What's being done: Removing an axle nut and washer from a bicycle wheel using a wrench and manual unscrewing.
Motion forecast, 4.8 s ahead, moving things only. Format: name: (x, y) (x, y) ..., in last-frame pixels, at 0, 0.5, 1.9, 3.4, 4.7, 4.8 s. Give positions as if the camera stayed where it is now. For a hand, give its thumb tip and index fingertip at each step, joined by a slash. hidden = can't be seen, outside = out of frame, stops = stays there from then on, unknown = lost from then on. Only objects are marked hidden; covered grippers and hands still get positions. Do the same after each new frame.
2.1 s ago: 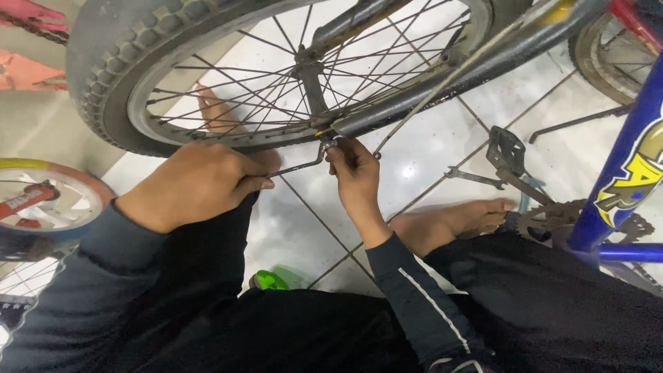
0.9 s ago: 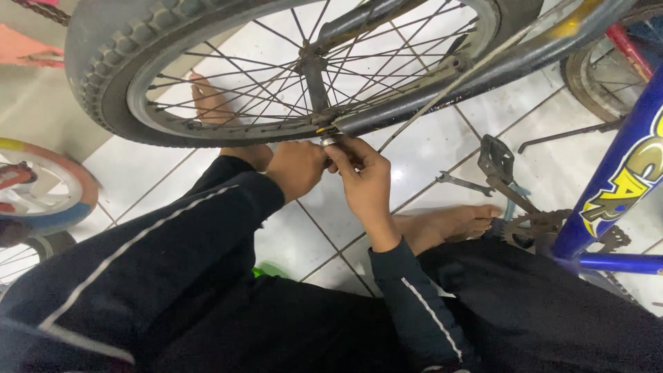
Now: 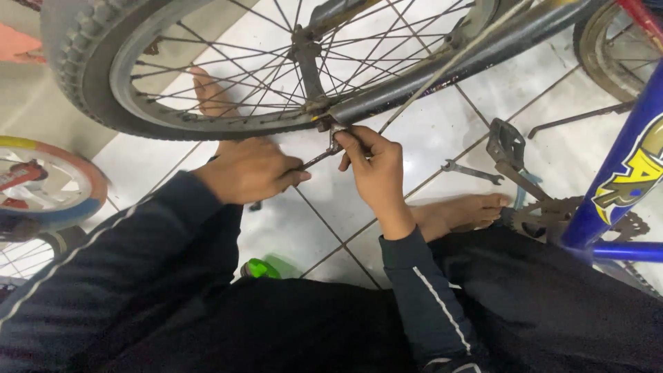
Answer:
dark offset ring wrench: (298, 169) (278, 170) (273, 156) (330, 149) (293, 171) (285, 171)
left hand: (300, 172)/(285, 181) (272, 173)/(248, 182) (272, 164)/(252, 166) (339, 167)/(322, 175) (291, 177)/(272, 179) (284, 175)/(261, 181)
right hand: (343, 135)/(336, 138) (333, 137)/(332, 135) (333, 132)/(337, 135) (331, 138)/(331, 142) (334, 138)/(334, 153) (334, 134)/(330, 150)

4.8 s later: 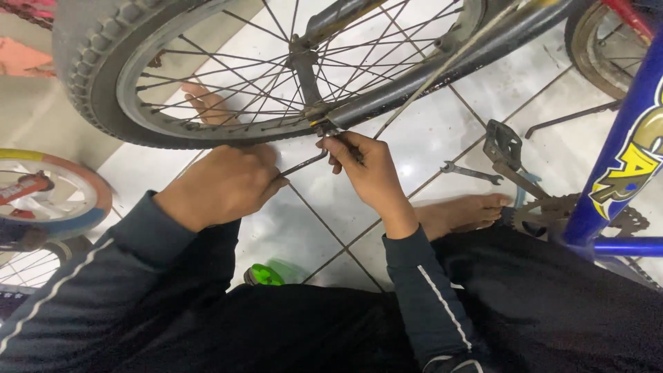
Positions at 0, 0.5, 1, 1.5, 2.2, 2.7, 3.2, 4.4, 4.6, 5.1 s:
dark offset ring wrench: (282, 174) (265, 175) (260, 173) (253, 169) (251, 156) (266, 165) (319, 143) (310, 173) (292, 182) (267, 173)
left hand: (281, 178)/(259, 185) (259, 170)/(234, 178) (267, 184)/(235, 179) (257, 165)/(222, 192) (243, 169)/(262, 150) (259, 170)/(253, 172) (315, 163)/(311, 166) (318, 175)/(308, 178) (296, 188)/(290, 182) (273, 180)/(236, 189)
right hand: (329, 136)/(325, 152) (323, 138)/(308, 151) (328, 134)/(308, 145) (327, 127)/(311, 146) (325, 129)/(308, 146) (316, 134)/(308, 140) (309, 140)/(327, 136) (336, 135)/(333, 147) (340, 134)/(325, 148) (326, 132)/(304, 152)

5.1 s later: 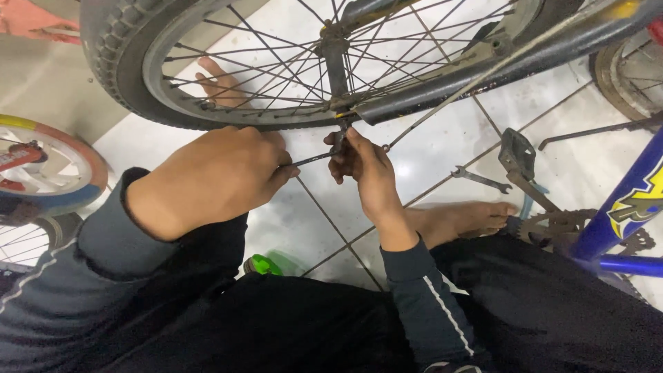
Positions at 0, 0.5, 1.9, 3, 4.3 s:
dark offset ring wrench: (288, 166) (297, 162) (293, 153) (342, 146) (306, 157)
left hand: (294, 173)/(255, 180) (300, 167)/(259, 184) (292, 162)/(288, 156) (341, 174)/(329, 184) (267, 165)/(271, 184)
right hand: (352, 128)/(326, 147) (359, 127)/(329, 139) (345, 130)/(333, 144) (332, 144)/(346, 144) (361, 126)/(326, 133)

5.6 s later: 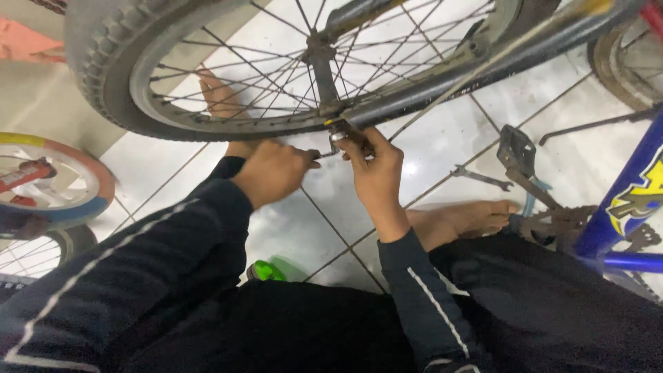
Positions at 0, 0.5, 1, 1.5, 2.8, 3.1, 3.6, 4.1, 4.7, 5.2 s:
dark offset ring wrench: (313, 157) (331, 146) (296, 165) (289, 167) (275, 159) (274, 156) (292, 159) (322, 157) (331, 142) (312, 171)
left hand: (305, 163)/(308, 159) (337, 163)/(326, 167) (286, 170)/(275, 175) (262, 173)/(248, 190) (289, 170)/(268, 184) (278, 161)/(265, 170) (275, 163)/(270, 171) (312, 165)/(319, 157) (341, 164)/(330, 172) (315, 174)/(312, 171)
right hand: (343, 140)/(347, 138) (338, 144)/(339, 147) (350, 137)/(337, 147) (348, 140)/(328, 153) (341, 142)/(333, 137) (342, 138)/(336, 139) (339, 141)/(337, 139) (337, 143)/(335, 136) (331, 147)/(340, 142) (358, 146)/(342, 152)

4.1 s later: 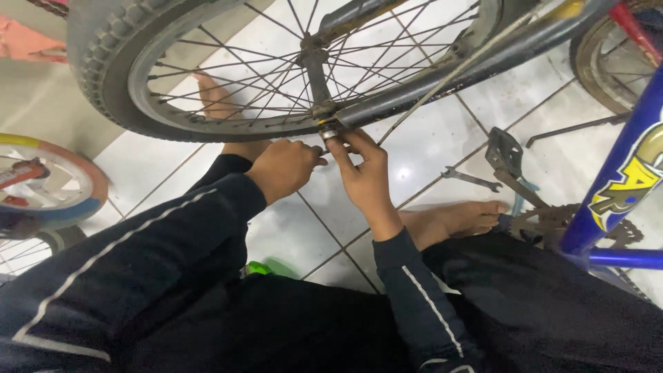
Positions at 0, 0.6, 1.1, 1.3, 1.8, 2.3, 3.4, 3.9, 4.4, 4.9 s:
dark offset ring wrench: (315, 154) (324, 140) (306, 168) (284, 164) (283, 159) (281, 161) (325, 139) (303, 169) (286, 175) (284, 170)
left hand: (306, 163)/(312, 156) (334, 162)/(323, 171) (308, 170)/(305, 168) (284, 168)/(281, 162) (260, 164)/(249, 180) (260, 168)/(250, 180) (332, 153)/(321, 161) (301, 172)/(285, 175) (283, 176)/(261, 186) (282, 170)/(251, 184)
right hand: (330, 139)/(327, 133) (323, 143)/(332, 138) (350, 142)/(335, 149) (343, 140)/(330, 149) (340, 137)/(329, 141) (336, 136)/(333, 136) (324, 141)/(330, 135) (343, 140)/(338, 142) (337, 140)/(332, 148) (338, 140)/(332, 142)

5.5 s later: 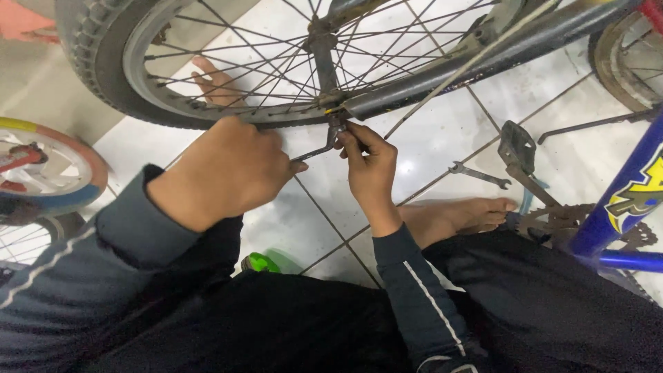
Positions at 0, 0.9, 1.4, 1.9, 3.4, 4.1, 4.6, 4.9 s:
dark offset ring wrench: (289, 161) (286, 148) (307, 151) (331, 130) (254, 151) (269, 155) (311, 140) (321, 132)
left hand: (286, 167)/(255, 175) (282, 153)/(261, 154) (289, 162)/(287, 163) (340, 156)/(333, 158) (317, 154)/(310, 149) (311, 148)/(309, 138) (333, 147)/(331, 147) (337, 144)/(323, 150)
right hand: (342, 132)/(337, 127) (341, 128)/(341, 130) (334, 129)/(339, 124) (327, 135)/(341, 122) (341, 139)/(346, 140) (340, 130)/(338, 126) (332, 135)/(342, 125) (328, 138)/(342, 125)

